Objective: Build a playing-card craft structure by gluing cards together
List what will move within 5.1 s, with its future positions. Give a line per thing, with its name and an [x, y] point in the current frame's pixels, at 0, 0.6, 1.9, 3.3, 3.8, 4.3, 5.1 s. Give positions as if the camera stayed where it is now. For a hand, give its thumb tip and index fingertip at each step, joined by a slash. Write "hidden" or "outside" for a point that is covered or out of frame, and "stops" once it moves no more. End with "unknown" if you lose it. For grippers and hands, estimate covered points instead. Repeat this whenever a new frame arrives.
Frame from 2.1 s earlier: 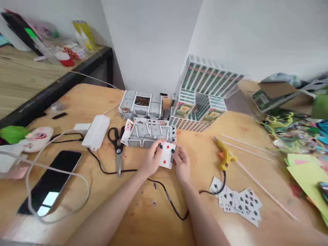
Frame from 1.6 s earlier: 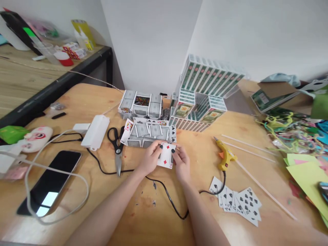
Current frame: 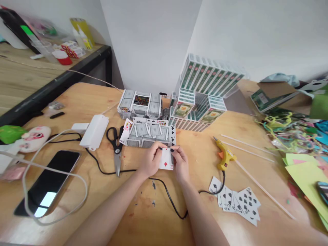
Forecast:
red diamond playing card: [166, 159] [165, 161] [163, 157] [164, 157] [163, 160] [163, 159] [168, 148]

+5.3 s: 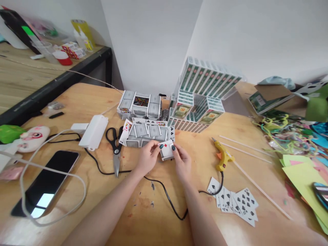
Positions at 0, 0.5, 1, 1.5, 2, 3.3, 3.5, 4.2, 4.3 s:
red diamond playing card: [167, 150] [164, 151] [163, 153] [163, 155] [162, 157] [161, 156] [161, 157] [164, 159] [165, 159]
left hand: [162, 146]/[161, 148] [158, 145]/[161, 146] [157, 147]/[160, 148] [158, 149]/[161, 147] [158, 150]/[160, 150] [163, 149]/[163, 146] [164, 149]/[164, 148] [164, 150]/[164, 154] [164, 151]/[164, 155]
right hand: [174, 149]/[171, 145] [170, 150]/[170, 150] [168, 151]/[169, 148] [168, 152]/[168, 150] [167, 154]/[168, 154] [166, 152]/[159, 157] [164, 154]/[158, 157] [165, 153]/[163, 162] [166, 155]/[164, 162]

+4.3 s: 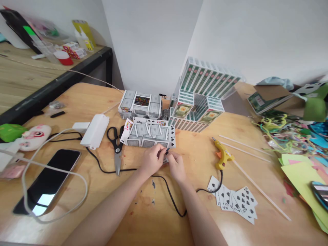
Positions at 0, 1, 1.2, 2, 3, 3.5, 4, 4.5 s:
red diamond playing card: [166, 158] [164, 157] [164, 155] [167, 148] [168, 155] [169, 153] [177, 149] [174, 150]
left hand: [165, 150]/[165, 154] [162, 146]/[163, 150] [161, 146]/[163, 146] [164, 147]/[162, 140] [163, 148]/[170, 142] [162, 148]/[167, 143] [164, 150]/[165, 146] [170, 158]/[170, 155]
right hand: [166, 153]/[165, 161] [167, 158]/[160, 158] [168, 152]/[164, 156] [171, 150]/[168, 149] [170, 152]/[169, 152] [173, 150]/[173, 149] [181, 147]/[177, 143] [179, 148]/[175, 144]

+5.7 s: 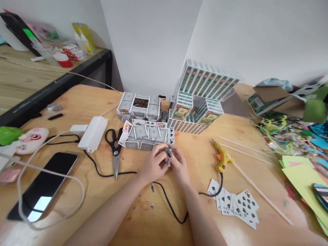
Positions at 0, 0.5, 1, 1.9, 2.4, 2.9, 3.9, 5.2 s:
left hand: [166, 161]/[166, 163] [165, 156]/[164, 155] [166, 154]/[164, 151] [165, 165]/[168, 149] [170, 166]/[170, 148] [170, 163]/[170, 147] [165, 160]/[168, 148] [164, 157]/[167, 144]
right hand: [169, 155]/[168, 147] [170, 156]/[176, 145] [164, 161]/[172, 146] [168, 159]/[175, 143] [172, 159]/[172, 144] [171, 160]/[172, 144] [170, 157]/[170, 145] [170, 155]/[167, 159]

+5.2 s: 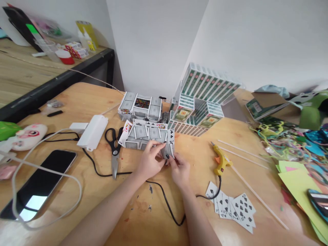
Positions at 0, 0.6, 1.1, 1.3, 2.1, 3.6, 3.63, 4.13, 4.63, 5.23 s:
red diamond playing card: [167, 151] [165, 155] [165, 161] [166, 160] [171, 157] hidden hidden hidden hidden hidden
fanned pile of spade cards: [231, 207] [231, 207] [231, 207] [231, 207] [231, 207] [224, 200] [224, 199] [204, 188] [176, 172] [176, 172]
left hand: [163, 158]/[167, 145] [160, 150]/[160, 155] [164, 152]/[165, 158] [164, 151]/[163, 159] [168, 156]/[163, 167] [168, 155]/[166, 166] [168, 155]/[166, 166] [168, 155]/[166, 165] [163, 151]/[163, 161] [164, 152]/[164, 162]
right hand: [170, 156]/[167, 160] [164, 160]/[163, 158] [168, 156]/[166, 162] [168, 157]/[165, 160] [179, 152]/[174, 158] [217, 205]/[229, 192] [213, 203]/[225, 189] unknown

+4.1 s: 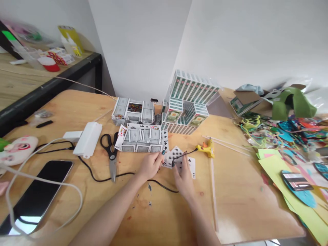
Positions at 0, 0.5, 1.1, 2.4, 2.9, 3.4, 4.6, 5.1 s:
fanned pile of spade cards: [197, 180] [170, 168] stops
black spade playing card: hidden hidden hidden [164, 157] [156, 144] [159, 148] [161, 154] [161, 154]
black spade playing card: hidden hidden hidden [182, 144] [164, 150] [169, 148] stops
left hand: [163, 155]/[162, 164] [159, 151]/[159, 161] [160, 152]/[160, 161] [163, 163]/[161, 154] [159, 152]/[152, 143] [162, 155]/[157, 142] [157, 149]/[157, 152] [157, 149]/[156, 153]

